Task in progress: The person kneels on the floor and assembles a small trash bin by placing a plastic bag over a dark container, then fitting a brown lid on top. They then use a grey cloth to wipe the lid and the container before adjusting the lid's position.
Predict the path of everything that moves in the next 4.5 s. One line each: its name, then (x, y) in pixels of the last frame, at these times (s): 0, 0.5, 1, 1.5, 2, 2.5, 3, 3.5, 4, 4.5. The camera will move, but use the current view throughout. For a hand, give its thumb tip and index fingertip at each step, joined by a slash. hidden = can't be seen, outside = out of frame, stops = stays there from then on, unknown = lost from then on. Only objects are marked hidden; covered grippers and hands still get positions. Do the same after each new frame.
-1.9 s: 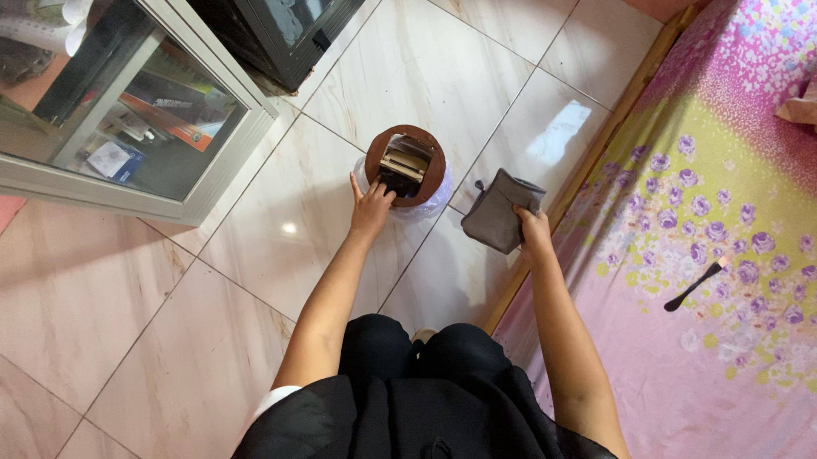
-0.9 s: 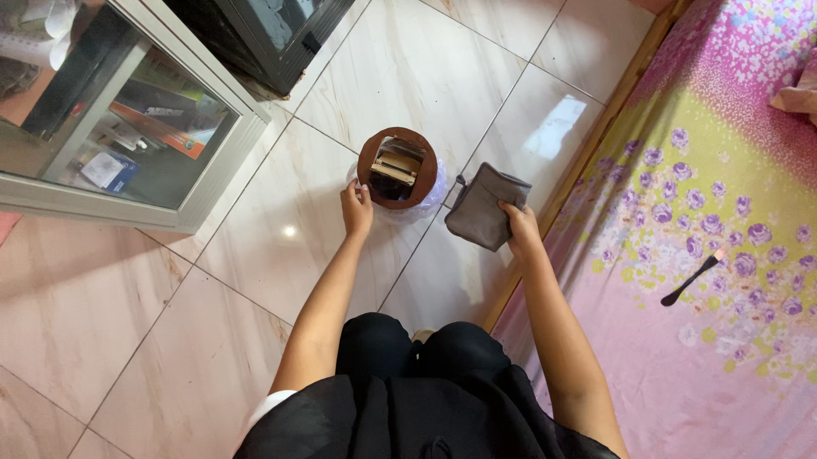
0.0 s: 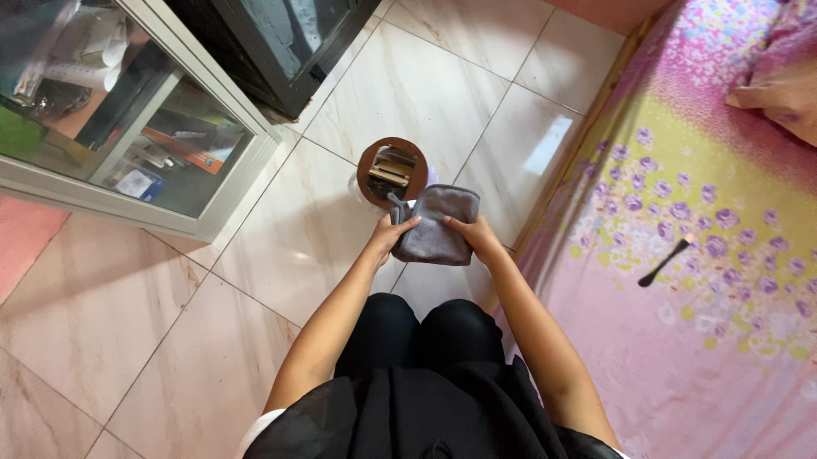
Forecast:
grey cloth: (437, 226) (519, 234) (587, 276) (594, 290) (628, 312) stops
round brown swing lid: (392, 172) (392, 172) (392, 172) (392, 172) (392, 172) (392, 172) (399, 178) (402, 174) (408, 155) (409, 125)
small bin lined with plastic bag: (392, 189) (392, 189) (392, 189) (392, 189) (392, 189) (392, 189) (403, 195) (405, 192) (411, 175) (412, 150)
left hand: (419, 218)/(416, 213) (501, 230)/(496, 215) (569, 269)/(551, 245) (544, 252)/(532, 230) (431, 215)/(432, 214) (369, 202)/(360, 194) (385, 208)/(367, 191) (387, 205)/(378, 192) (402, 195)/(384, 173) (382, 158)/(381, 158)
right hand: (445, 221)/(450, 213) (546, 237)/(564, 226) (616, 282)/(643, 270) (629, 282)/(661, 278) (509, 224)/(516, 216) (444, 212)/(444, 212) (417, 207)/(436, 182) (424, 199)/(441, 178) (430, 179)/(446, 159) (434, 154)/(449, 134)

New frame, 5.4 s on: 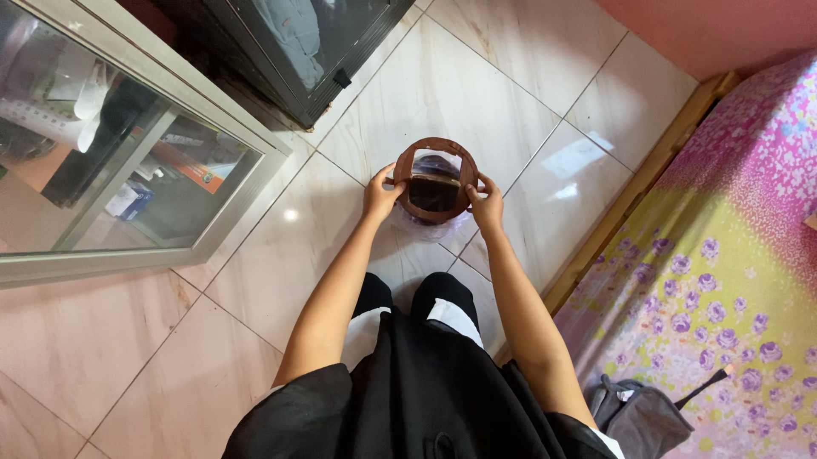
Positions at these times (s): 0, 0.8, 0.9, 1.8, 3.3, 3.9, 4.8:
left hand: (403, 186)/(394, 164) (410, 199)/(389, 168) (412, 202)/(389, 169) (406, 207)/(397, 196) (417, 217)/(393, 190) (419, 218)/(392, 194) (402, 203)/(389, 178)
right hand: (467, 187)/(477, 174) (449, 205)/(476, 184) (447, 208)/(476, 184) (440, 216)/(480, 187) (437, 219)/(483, 192) (438, 217)/(483, 187) (461, 208)/(478, 200)

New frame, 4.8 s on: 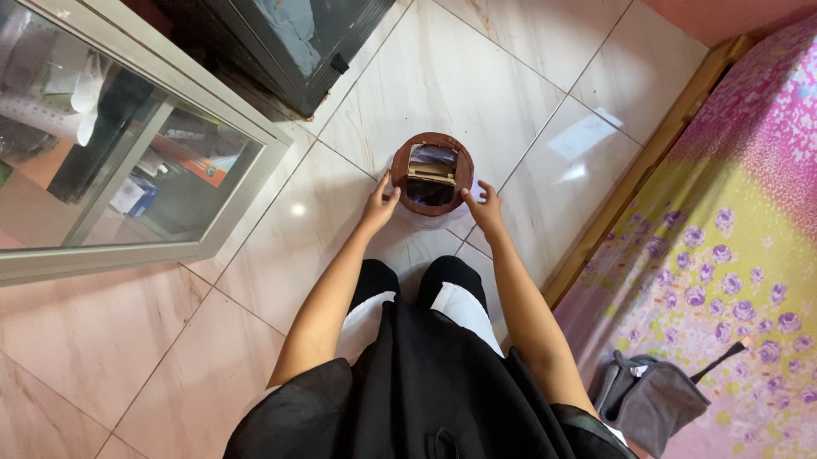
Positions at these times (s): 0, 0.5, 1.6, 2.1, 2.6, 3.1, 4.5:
round brown swing lid: (431, 173) (429, 156) (418, 96) (410, 111) stops
left hand: (403, 188)/(390, 165) (394, 178)/(387, 162) (389, 128)/(376, 112) (386, 133)/(373, 120) (394, 169)/(401, 166) outside outside
right hand: (463, 191)/(481, 181) (461, 178)/(468, 170) (454, 122)/(459, 123) (461, 132)/(466, 131) (442, 170)/(442, 170) outside/(438, 447) outside

